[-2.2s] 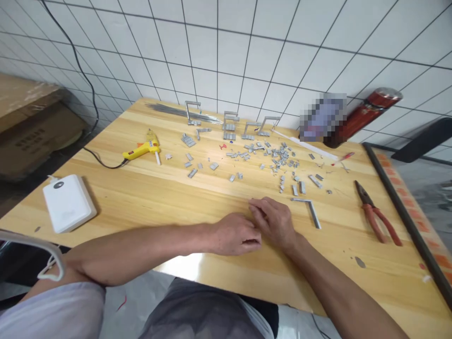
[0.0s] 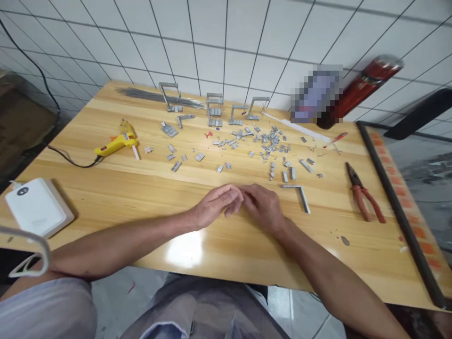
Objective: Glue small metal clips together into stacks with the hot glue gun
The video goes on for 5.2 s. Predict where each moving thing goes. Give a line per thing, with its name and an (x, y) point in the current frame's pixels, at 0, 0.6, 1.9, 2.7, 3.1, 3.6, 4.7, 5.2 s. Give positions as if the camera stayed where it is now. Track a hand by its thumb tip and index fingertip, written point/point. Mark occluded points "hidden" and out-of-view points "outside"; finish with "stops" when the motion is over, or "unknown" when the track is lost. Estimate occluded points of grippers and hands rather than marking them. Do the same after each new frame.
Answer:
left hand: (239, 192)/(239, 204) (241, 191)/(238, 196) (243, 190)/(239, 198) (244, 192)/(238, 200) (244, 192)/(239, 199) (244, 193)/(237, 199) (246, 201)/(231, 208) (248, 209)/(223, 215)
right hand: (242, 194)/(235, 191) (243, 195)/(240, 193) (245, 194)/(242, 190) (245, 194)/(238, 191) (245, 195)/(238, 191) (247, 194)/(239, 192) (318, 165)/(317, 165) (311, 168)/(310, 167)

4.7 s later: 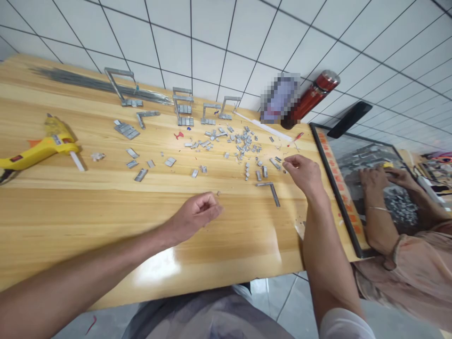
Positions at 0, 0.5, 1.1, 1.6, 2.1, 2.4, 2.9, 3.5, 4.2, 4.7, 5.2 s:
longer gray metal clip strip: (265, 171) (265, 171) (265, 171) (265, 171) (270, 167) (260, 178) (218, 197) (216, 200) (225, 193) stops
left hand: (225, 207)/(211, 215) (228, 214)/(203, 224) (229, 221)/(204, 227) (229, 221)/(203, 229) (230, 221)/(205, 229) (227, 215)/(208, 224) (218, 195)/(217, 196) (219, 193)/(218, 194) (223, 201)/(218, 204) (222, 200)/(215, 202) (218, 201)/(211, 201)
right hand: (284, 163)/(283, 163) (279, 166)/(278, 164) (276, 165)/(276, 163) (269, 168)/(270, 165) (271, 170)/(268, 164) (261, 180)/(257, 170) (223, 204)/(218, 189) (220, 198)/(220, 189) (226, 190)/(228, 183) (223, 197)/(219, 184) (225, 197)/(216, 192)

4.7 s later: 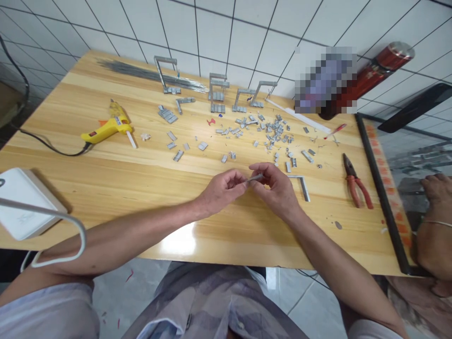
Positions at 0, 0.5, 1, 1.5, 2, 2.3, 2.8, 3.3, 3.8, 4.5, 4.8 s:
longer gray metal clip strip: (255, 178) (253, 179) (254, 181) (256, 183) (262, 175) (257, 177) (246, 176) (242, 177) (238, 187) (234, 185) (231, 184)
left hand: (252, 185)/(244, 187) (248, 186)/(240, 186) (247, 187)/(243, 187) (248, 187)/(243, 188) (250, 174)/(238, 179) (245, 179)/(246, 171) (244, 182)/(247, 176) (245, 183)/(241, 178) (242, 197)/(231, 192) (231, 191)/(236, 183) (229, 192)/(234, 180)
right hand: (252, 183)/(249, 170) (254, 183)/(247, 176) (254, 183)/(251, 174) (255, 184)/(252, 180) (259, 177)/(260, 171) (253, 180)/(257, 170) (253, 181)/(252, 174) (250, 182)/(249, 179) (248, 184)/(243, 185) (251, 175)/(246, 175) (248, 179)/(241, 176)

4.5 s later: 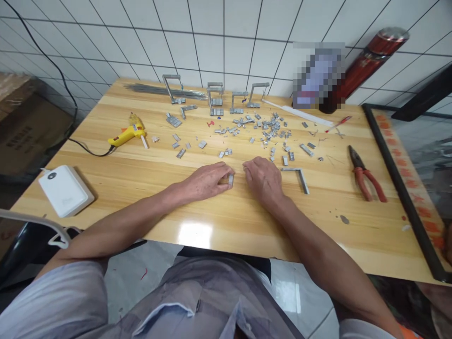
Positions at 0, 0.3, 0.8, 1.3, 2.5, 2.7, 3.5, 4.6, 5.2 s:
longer gray metal clip strip: (231, 179) (228, 178) (226, 180) (226, 181) (227, 180) (227, 180) (228, 181) hidden (220, 183)
short gray metal clip strip: (291, 155) (291, 155) (291, 155) (291, 155) (291, 155) (288, 159) (288, 154) (228, 175) (226, 180)
L-shaped metal clip assembly: (301, 172) (301, 172) (301, 172) (307, 172) hidden hidden hidden (313, 175) (313, 175)
left hand: (228, 184)/(233, 177) (226, 185)/(231, 175) (225, 186)/(230, 175) (225, 186)/(231, 178) (226, 184)/(230, 178) (226, 184)/(230, 178) (226, 185)/(229, 178) (227, 181)/(231, 170) (213, 181)/(221, 178)
right hand: (247, 169)/(243, 170) (243, 172)/(237, 170) (300, 167)/(301, 164) (309, 177)/(310, 176) (298, 166)/(294, 165) (294, 165)/(289, 159) (290, 156)/(290, 160) (228, 175)/(231, 181) (233, 184)/(229, 177)

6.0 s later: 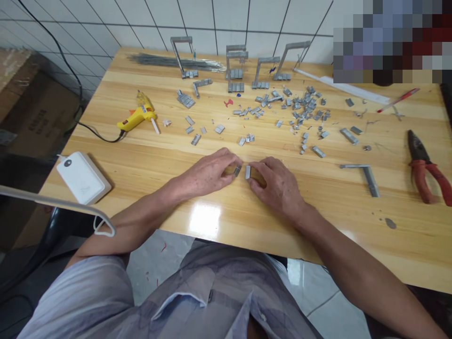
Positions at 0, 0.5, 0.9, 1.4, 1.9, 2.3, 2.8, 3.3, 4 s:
yellow hot glue gun: (138, 117) (138, 117) (138, 117) (138, 117) (138, 117) (138, 117) (138, 117) (138, 117) (144, 108)
short gray metal clip strip: (248, 172) (247, 172) (246, 172) (245, 172) (246, 172) (254, 168) (256, 166) (256, 164) (255, 168)
left hand: (231, 173)/(241, 166) (232, 174)/(239, 168) (234, 175)/(242, 169) (231, 177)/(242, 164) (237, 178)/(242, 167) (241, 180)/(238, 164) (234, 172)/(235, 175) (234, 169)/(236, 169) (140, 107)/(143, 108)

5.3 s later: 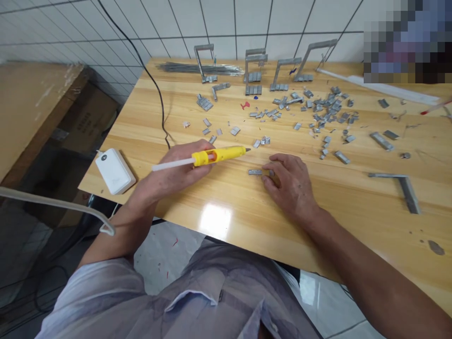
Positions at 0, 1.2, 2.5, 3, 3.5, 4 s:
yellow hot glue gun: (218, 155) (233, 177) (236, 180) stops
left hand: (213, 162)/(211, 163) (228, 182)/(225, 180) (230, 180)/(227, 182) stops

